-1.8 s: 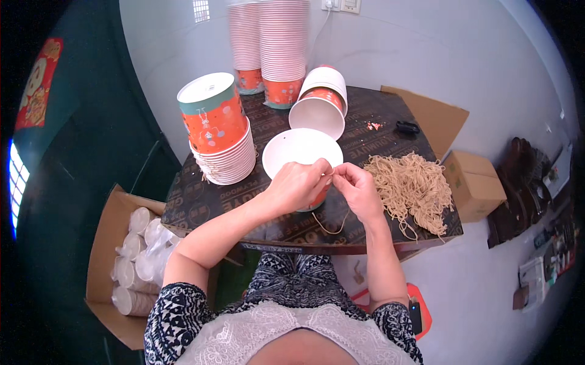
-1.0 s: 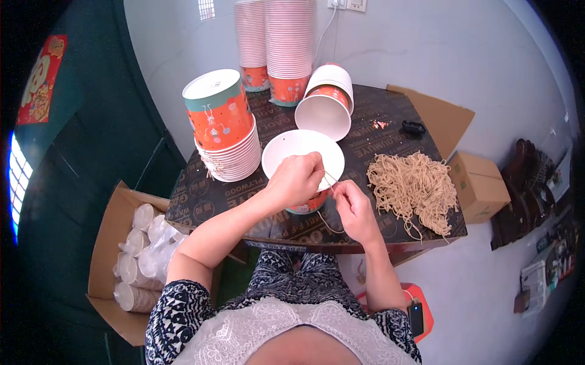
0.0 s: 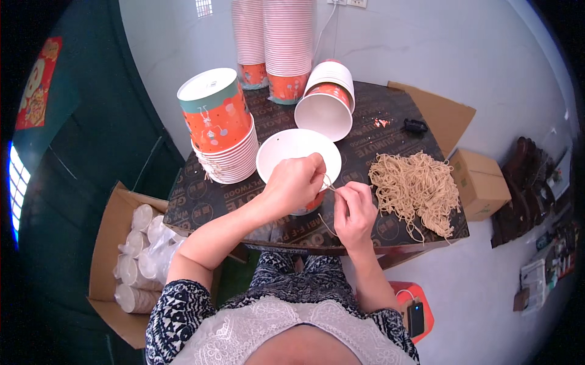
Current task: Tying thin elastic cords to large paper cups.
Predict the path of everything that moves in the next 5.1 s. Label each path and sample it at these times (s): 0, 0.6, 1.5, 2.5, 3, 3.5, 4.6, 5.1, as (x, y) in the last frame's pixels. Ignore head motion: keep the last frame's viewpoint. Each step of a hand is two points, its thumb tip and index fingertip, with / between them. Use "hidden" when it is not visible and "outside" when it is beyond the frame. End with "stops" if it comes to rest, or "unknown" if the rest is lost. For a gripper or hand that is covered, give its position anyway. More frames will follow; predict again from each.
large orange paper cup: (299, 166) (301, 167) (304, 166) (301, 165) (307, 177) (313, 185) (296, 197) (300, 203)
thin tan elastic cord: (335, 192) (328, 192) (329, 189) (351, 201) (341, 236) stops
left hand: (319, 175)/(316, 172) (320, 191)/(318, 187) (319, 181)/(318, 177) (317, 180)/(315, 176) (260, 213)/(258, 208) (230, 208)/(225, 207) (223, 213)/(223, 214) (218, 202)/(223, 206)
right hand: (339, 192)/(341, 190) (333, 183)/(334, 183) (332, 187)/(330, 187) (355, 197)/(355, 189) (344, 185)/(343, 190) (363, 192)/(359, 203) (340, 205)/(338, 214) (347, 201)/(346, 211)

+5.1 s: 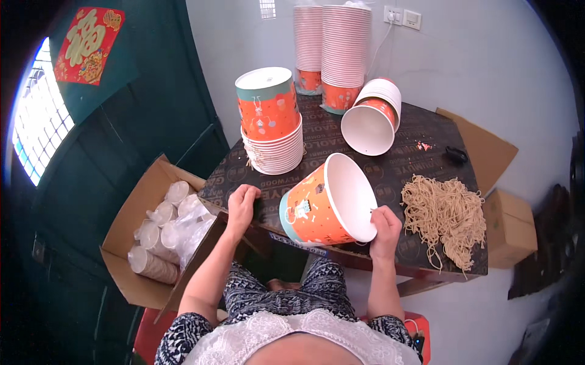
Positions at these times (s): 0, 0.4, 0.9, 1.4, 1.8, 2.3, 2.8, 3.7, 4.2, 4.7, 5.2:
large orange paper cup: (330, 204) (332, 211) (329, 203) (321, 183) (324, 184) (324, 184) (324, 184) (324, 184) (324, 184) (324, 184) (319, 184)
thin tan elastic cord: (362, 244) (368, 217) (374, 178) (349, 210) (362, 203) (372, 195) (363, 204) (367, 187) (368, 186) (367, 180) (362, 177)
left hand: (253, 189)/(258, 194) (291, 178)/(300, 157) (312, 208)/(310, 204) (323, 206)/(326, 199) (329, 228)/(327, 213) (330, 242)/(331, 247) (332, 235)/(330, 233) (315, 219)/(313, 218) (314, 219)/(312, 219) (327, 188)/(340, 176) (327, 197)/(324, 200)
right hand: (375, 212)/(372, 222) (380, 204)/(379, 214) (387, 182)/(381, 189) (353, 230)/(345, 219) (388, 217)/(365, 206) (381, 208)/(372, 198) (344, 235)/(341, 224) (345, 219)/(351, 226) (343, 216)/(347, 223) (341, 208)/(344, 210) (341, 209)/(345, 210)

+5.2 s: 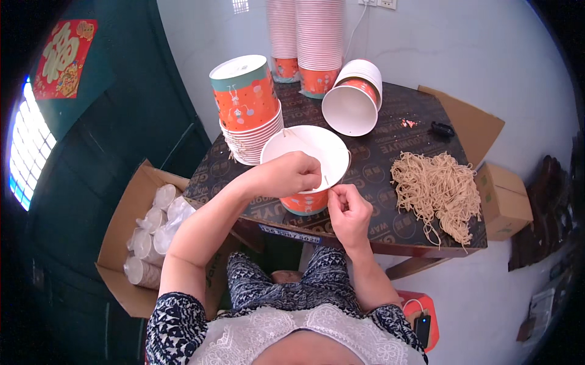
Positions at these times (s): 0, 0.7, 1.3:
right hand: (330, 192)/(334, 194) (332, 192)/(335, 192) (448, 190)/(466, 183)

